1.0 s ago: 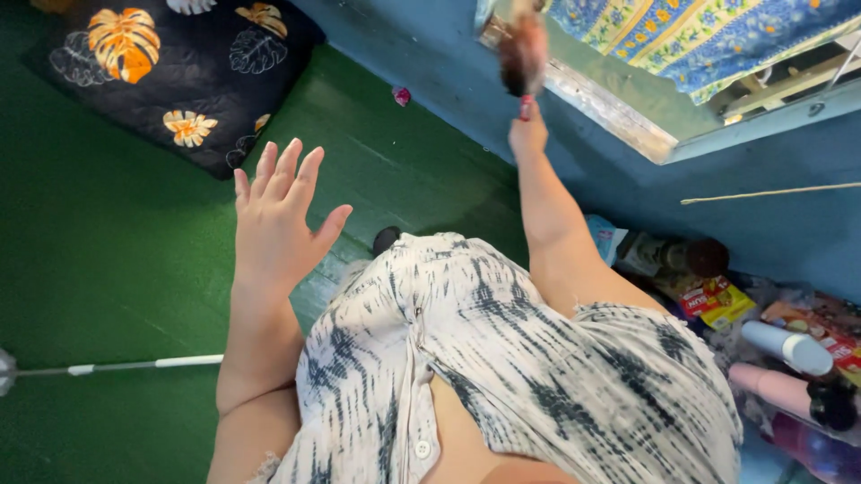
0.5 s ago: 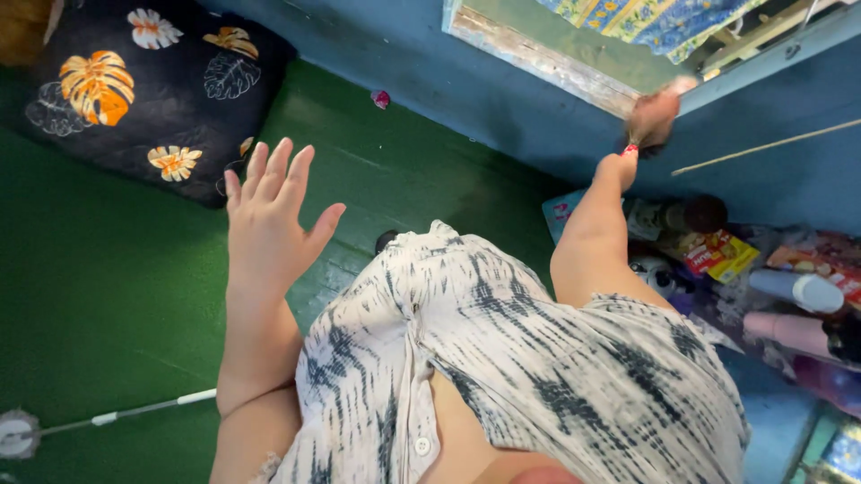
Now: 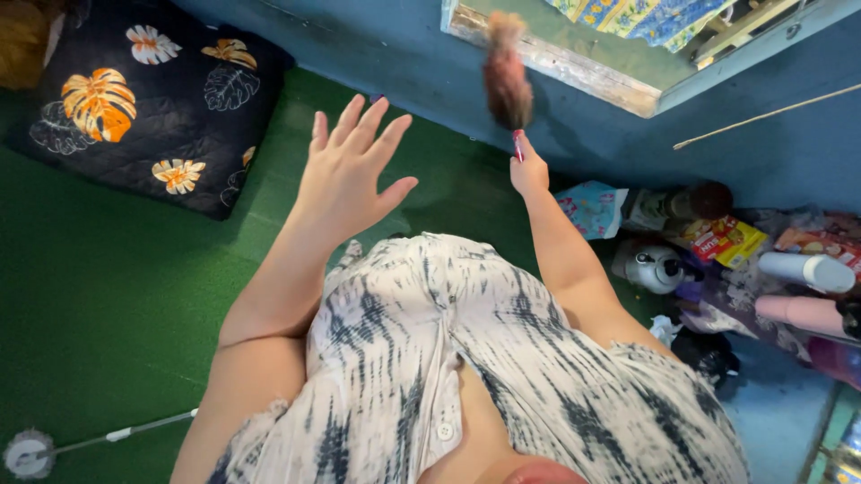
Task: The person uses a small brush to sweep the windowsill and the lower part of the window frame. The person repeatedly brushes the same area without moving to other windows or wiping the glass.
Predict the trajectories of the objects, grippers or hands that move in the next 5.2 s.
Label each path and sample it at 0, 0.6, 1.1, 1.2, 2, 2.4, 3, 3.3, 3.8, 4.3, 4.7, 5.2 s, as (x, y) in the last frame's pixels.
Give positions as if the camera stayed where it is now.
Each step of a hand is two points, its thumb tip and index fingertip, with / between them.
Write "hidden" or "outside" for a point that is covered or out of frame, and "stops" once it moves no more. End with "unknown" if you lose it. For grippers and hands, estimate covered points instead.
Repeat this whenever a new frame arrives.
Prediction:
small feather duster with red handle: (509, 86) (600, 104) (497, 61) (488, 57) (604, 123) (497, 91) (500, 113) (568, 131) (515, 128) (456, 102) (524, 105) (511, 125)
left hand: (417, 178)/(409, 115) (351, 195)/(328, 132) (352, 188)/(314, 132) (352, 188)/(314, 134) (329, 206)/(296, 149) (284, 229)/(250, 175) (267, 233)/(236, 176) (271, 235)/(244, 178) (284, 237)/(256, 181) (271, 249)/(233, 196) (237, 253)/(194, 203) (181, 269)/(127, 223)
right hand: (518, 158)/(524, 132) (576, 156)/(590, 140) (499, 132)/(510, 106) (495, 130)/(504, 103) (583, 178)/(593, 160) (481, 152)/(495, 128) (505, 185)/(514, 159) (538, 189)/(556, 171) (490, 191)/(510, 169) (452, 173)/(465, 145) (522, 157)/(531, 141) (484, 178)/(504, 159)

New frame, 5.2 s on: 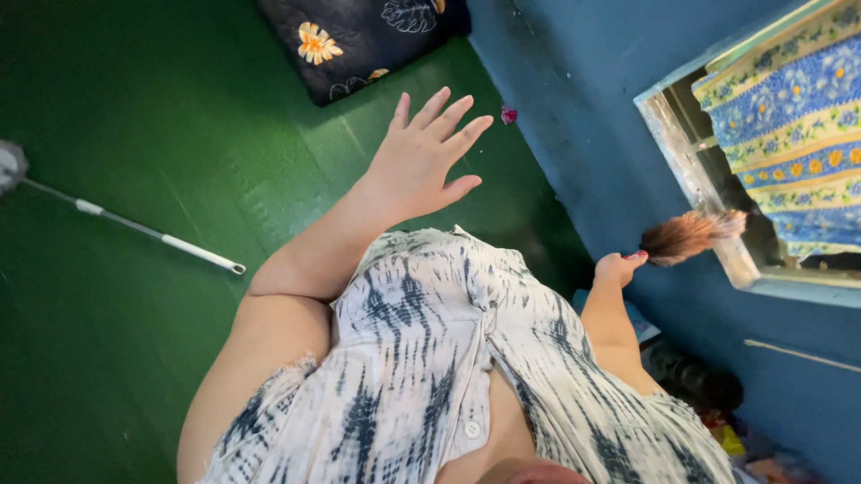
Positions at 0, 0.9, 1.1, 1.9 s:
small feather duster with red handle: (682, 238) (606, 126) (615, 128) (647, 201)
left hand: (474, 180)/(486, 116) (445, 163)/(437, 106) (445, 159)/(436, 102) (390, 157)/(377, 102)
right hand: (620, 258)/(648, 256) (556, 172)/(573, 169) (569, 177)/(591, 172) (581, 207)/(598, 208)

